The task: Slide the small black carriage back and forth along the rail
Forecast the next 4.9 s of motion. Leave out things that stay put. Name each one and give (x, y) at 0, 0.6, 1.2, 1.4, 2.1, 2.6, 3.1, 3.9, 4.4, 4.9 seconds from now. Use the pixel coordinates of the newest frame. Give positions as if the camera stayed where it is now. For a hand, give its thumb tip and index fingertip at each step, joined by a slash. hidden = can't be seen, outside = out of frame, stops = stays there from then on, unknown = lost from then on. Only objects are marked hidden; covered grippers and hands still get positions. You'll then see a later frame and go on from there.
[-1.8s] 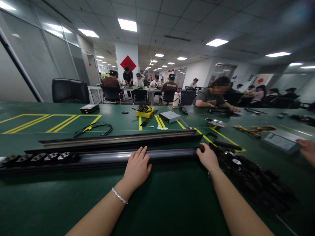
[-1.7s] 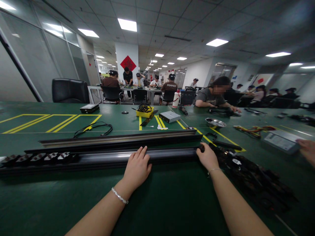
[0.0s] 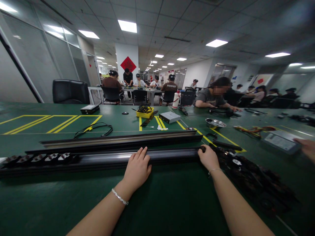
small black carriage: (203, 149) (204, 150) (205, 150) (205, 149) (205, 150) (205, 149) (207, 150) (209, 150) (210, 150) (211, 150)
right hand: (200, 149)/(201, 146) (201, 149)/(202, 146) (202, 149)/(203, 146) (202, 149)/(203, 146) (202, 150)/(204, 146) (203, 150)/(204, 146) (203, 149)/(205, 146) (205, 149)/(207, 145) (207, 149)/(208, 145) (208, 150)/(210, 146)

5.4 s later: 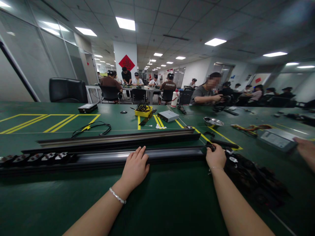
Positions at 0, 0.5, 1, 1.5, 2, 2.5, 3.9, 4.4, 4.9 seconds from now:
small black carriage: (62, 157) (62, 157) (62, 157) (62, 157) (60, 157) (64, 157) hidden hidden (83, 157)
left hand: (147, 164)/(149, 158) (147, 164)/(148, 158) (148, 164)/(149, 155) (120, 146)/(118, 140) (83, 150)/(76, 149) (83, 151)/(82, 150) (87, 155)/(90, 150) (90, 155)/(90, 146) (93, 155)/(90, 151)
right hand: (209, 148)/(212, 144) (218, 150)/(216, 145) (210, 147)/(214, 138) (164, 156)/(161, 148) (164, 156)/(161, 149) (164, 156)/(161, 148) (119, 164)/(118, 155) stops

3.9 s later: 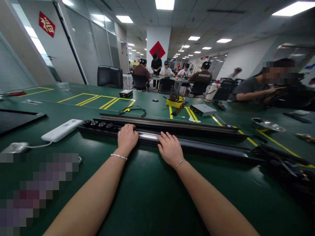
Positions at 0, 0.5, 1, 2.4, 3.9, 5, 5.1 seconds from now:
left hand: (134, 131)/(135, 128) (137, 132)/(136, 124) (138, 132)/(135, 128) (141, 133)/(138, 129) stops

